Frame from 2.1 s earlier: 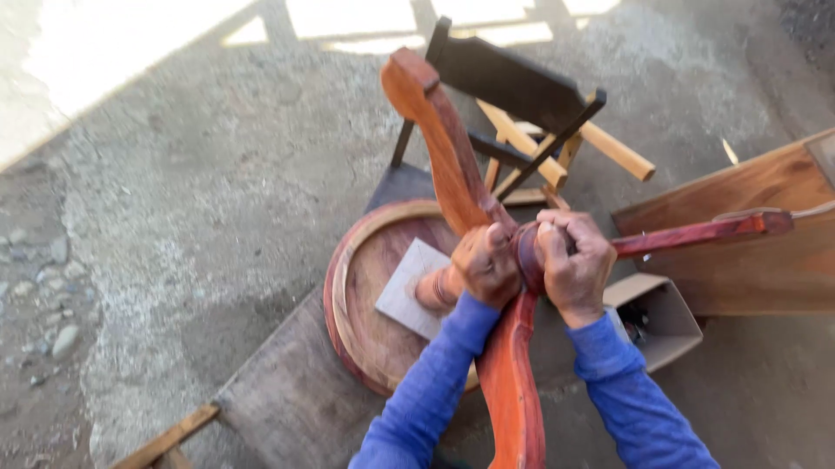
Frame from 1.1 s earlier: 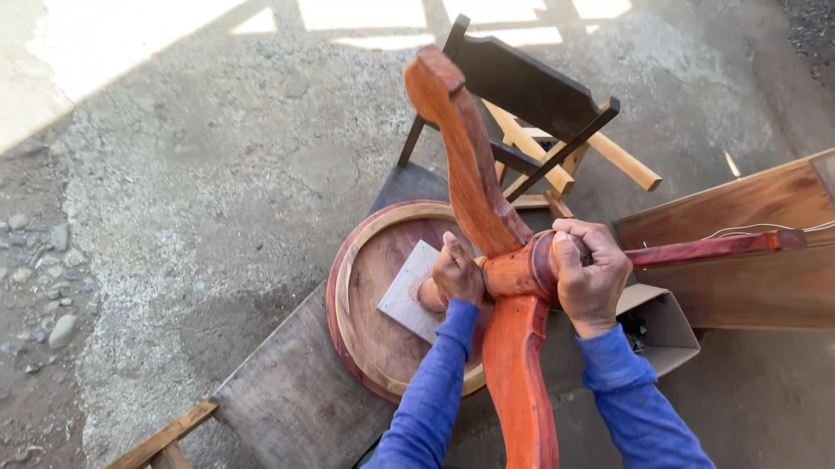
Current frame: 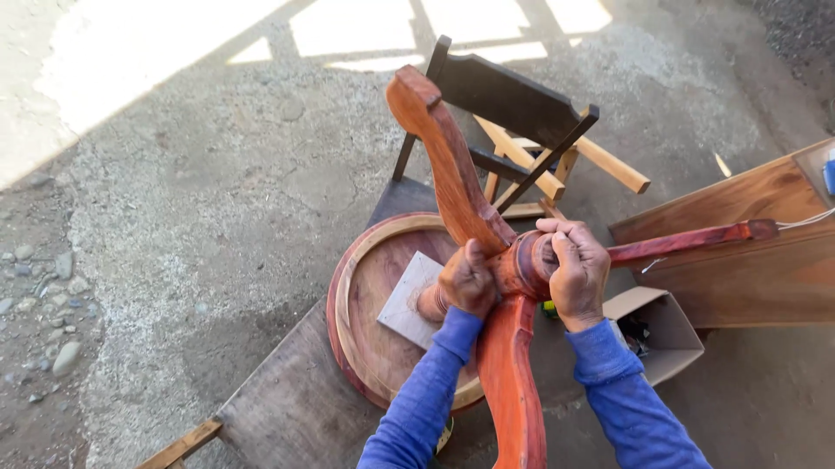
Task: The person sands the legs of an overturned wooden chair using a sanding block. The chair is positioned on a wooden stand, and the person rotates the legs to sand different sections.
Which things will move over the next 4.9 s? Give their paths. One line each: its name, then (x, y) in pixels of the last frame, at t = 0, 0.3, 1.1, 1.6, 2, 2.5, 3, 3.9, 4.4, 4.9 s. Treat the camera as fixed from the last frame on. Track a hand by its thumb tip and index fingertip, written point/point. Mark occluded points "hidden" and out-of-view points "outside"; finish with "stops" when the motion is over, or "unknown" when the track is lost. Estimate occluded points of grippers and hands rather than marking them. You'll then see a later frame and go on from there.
red wooden three-legged pedestal table: (509, 270) (507, 275) (509, 290) (513, 294) (511, 302) (502, 302) (507, 295) (502, 295) (506, 295) (500, 281)
dark folded sandpaper: hidden hidden hidden (530, 231) (513, 264) (517, 272) hidden hidden hidden (481, 316)
left hand: (478, 240)/(486, 255) (544, 210)/(542, 220) (547, 155)/(515, 155) (523, 237)/(525, 204) (523, 251)/(532, 224) (537, 289)/(541, 257) (515, 272)/(514, 247) (513, 276)/(514, 255) (506, 282)/(508, 264) (492, 311)/(497, 294)
right hand: (563, 235)/(546, 226) (564, 234)/(549, 221) (560, 244)/(545, 232) (547, 241)/(535, 230) (548, 240)/(537, 231) (545, 242)/(530, 233) (549, 238)/(530, 235) (552, 240)/(537, 234) (551, 246)/(536, 238) (558, 240)/(539, 233)

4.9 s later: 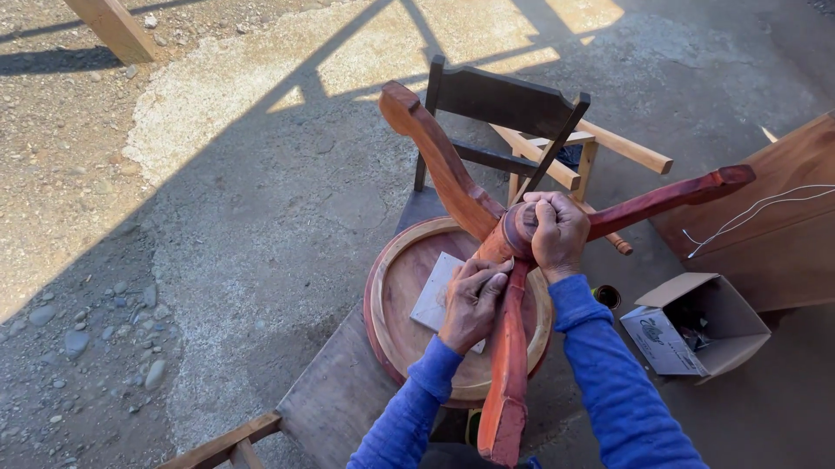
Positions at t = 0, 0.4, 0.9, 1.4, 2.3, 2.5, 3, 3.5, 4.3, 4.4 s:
red wooden three-legged pedestal table: (502, 248) (504, 244) (505, 244) (507, 238) (505, 228) (504, 232) stops
dark folded sandpaper: (488, 279) (490, 267) (492, 252) (479, 256) (486, 243) (490, 254) (488, 257) (478, 270) (482, 260) (481, 254)
left hand: (496, 273)/(499, 258) (485, 252)/(487, 239) (497, 247)/(501, 232) (486, 257)/(492, 243) (505, 253)/(501, 248) (508, 254)/(499, 249) (506, 252)/(500, 251) (500, 263)/(493, 262) (508, 253)/(502, 251) (503, 250)/(499, 250)

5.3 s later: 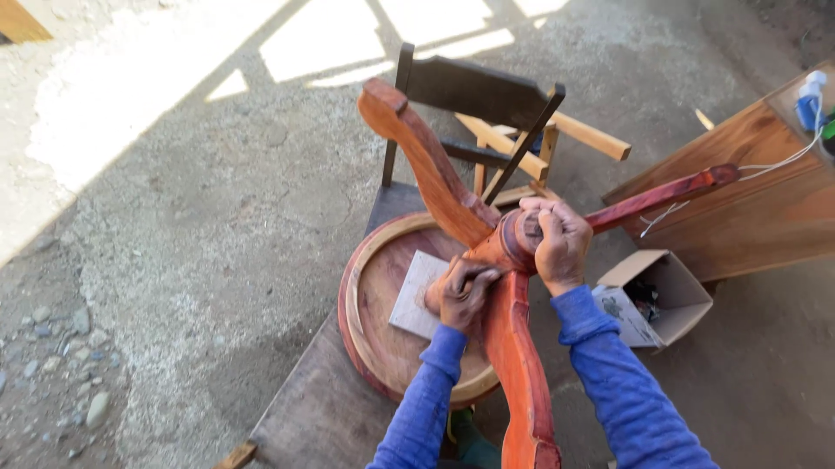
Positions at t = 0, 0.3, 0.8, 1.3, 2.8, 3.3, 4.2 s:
red wooden three-legged pedestal table: (496, 251) (498, 247) (493, 253) (495, 261) (500, 271) (502, 281) (505, 278)
dark folded sandpaper: (472, 278) (477, 269) (482, 282) (464, 274) (480, 339) (475, 355) hidden
left hand: (494, 270)/(485, 271) (494, 268)/(488, 267) (485, 269)/(481, 251) (475, 266)/(475, 248) (488, 340)/(494, 321) (488, 346)/(496, 326) (502, 385)/(506, 375)
right hand: (548, 209)/(528, 202) (545, 209)/(526, 202) (542, 210)/(523, 205) (533, 215)/(543, 188) (541, 310)/(573, 272) (502, 316)/(506, 285) (626, 211)/(642, 193)

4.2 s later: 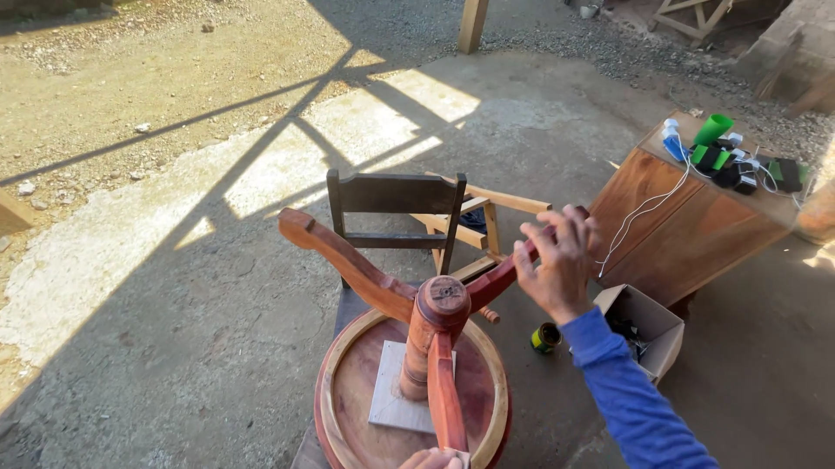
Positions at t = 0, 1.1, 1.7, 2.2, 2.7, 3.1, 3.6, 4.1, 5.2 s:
red wooden three-legged pedestal table: (433, 328) (425, 344) (432, 334) (423, 333) (423, 326) (430, 317) (431, 320) (431, 326) (442, 328)
dark folded sandpaper: hidden outside (420, 318) (404, 333) (407, 320) (410, 310) (413, 298) hidden hidden
left hand: (454, 430)/(452, 417) outside/(277, 464) (418, 322)/(398, 297) (403, 331)/(392, 305) (412, 298)/(403, 282) (420, 289)/(413, 274) (420, 297)/(409, 282) (414, 291)/(406, 276) (441, 293)/(436, 278)
right hand: (516, 248)/(522, 231) (570, 282)/(586, 267) (564, 390)/(587, 373) (560, 382)/(577, 358) (431, 270)/(433, 255) (440, 267)/(433, 272) (439, 259)/(433, 264) (441, 265)/(435, 270) (452, 263)/(437, 269)

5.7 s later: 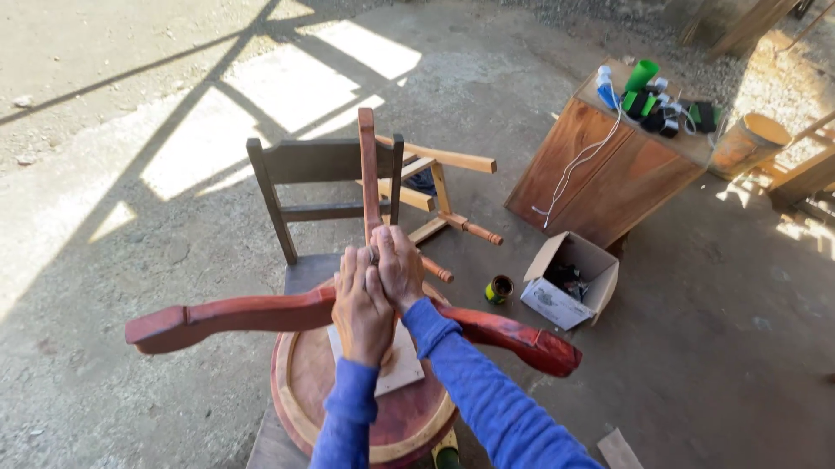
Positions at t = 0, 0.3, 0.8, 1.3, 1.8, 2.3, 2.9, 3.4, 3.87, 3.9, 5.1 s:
red wooden three-legged pedestal table: (385, 297) (383, 298) (376, 291) (377, 299) (370, 300) (373, 316) (373, 310) (375, 307) (370, 314) (370, 313) (394, 279)
dark folded sandpaper: hidden hidden hidden hidden (358, 256) (507, 367) (506, 369) (471, 321) (520, 364) (516, 362) (495, 328)
left hand: (368, 263)/(361, 244) (364, 254)/(362, 241) (362, 245)/(360, 236) (362, 251)/(362, 239) (361, 247)/(351, 229) (510, 357)/(510, 330) (501, 355)/(504, 327) (489, 337)/(491, 318) (514, 369)/(513, 342) (509, 367)/(508, 340) (492, 328)/(488, 309)
right hand: (384, 228)/(376, 236) (376, 229)/(375, 235) (384, 226)/(380, 224) (382, 231)/(374, 229) (379, 307)/(388, 272) (565, 329)/(554, 313) (566, 325)/(555, 313) (555, 328)/(543, 315) (587, 335)/(555, 316) (581, 335)/(551, 315) (524, 335)/(511, 317)

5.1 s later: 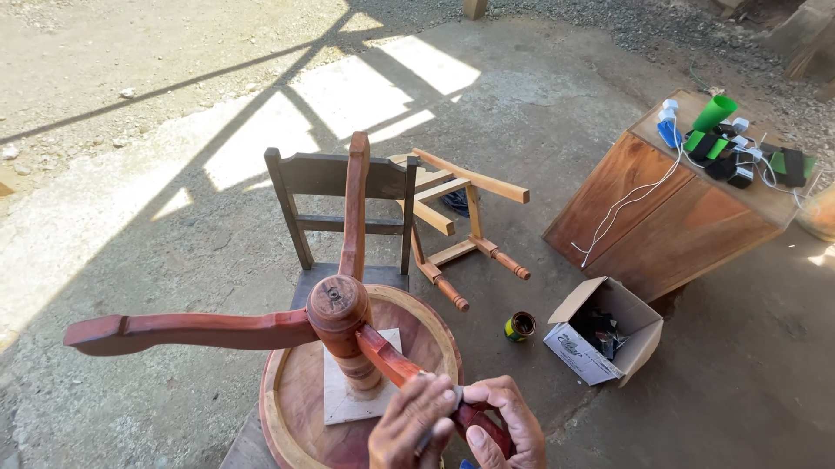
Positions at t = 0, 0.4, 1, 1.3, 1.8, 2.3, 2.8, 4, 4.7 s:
red wooden three-legged pedestal table: (344, 332) (318, 357) (301, 373) (295, 380) (300, 372) (303, 377) (295, 374) (306, 369) (305, 364)
dark folded sandpaper: (445, 408) (389, 396) (390, 416) (405, 412) (443, 431) (403, 397) (438, 431) (449, 436) (387, 329)
left hand: (443, 407)/(441, 385) (408, 408)/(409, 388) (418, 430)/(421, 412) (424, 428)/(431, 408) (433, 435)/(439, 412) (413, 413)/(420, 386) (437, 444)/(442, 414) (438, 436)/(441, 409) (346, 316)/(379, 316)
right hand: (476, 424)/(470, 396) (479, 428)/(475, 398) (509, 424)/(499, 397) (515, 420)/(504, 397) (501, 409)/(495, 393) (494, 409)/(486, 396) (513, 408)/(496, 395) (480, 433)/(478, 394) (463, 371)/(434, 334)

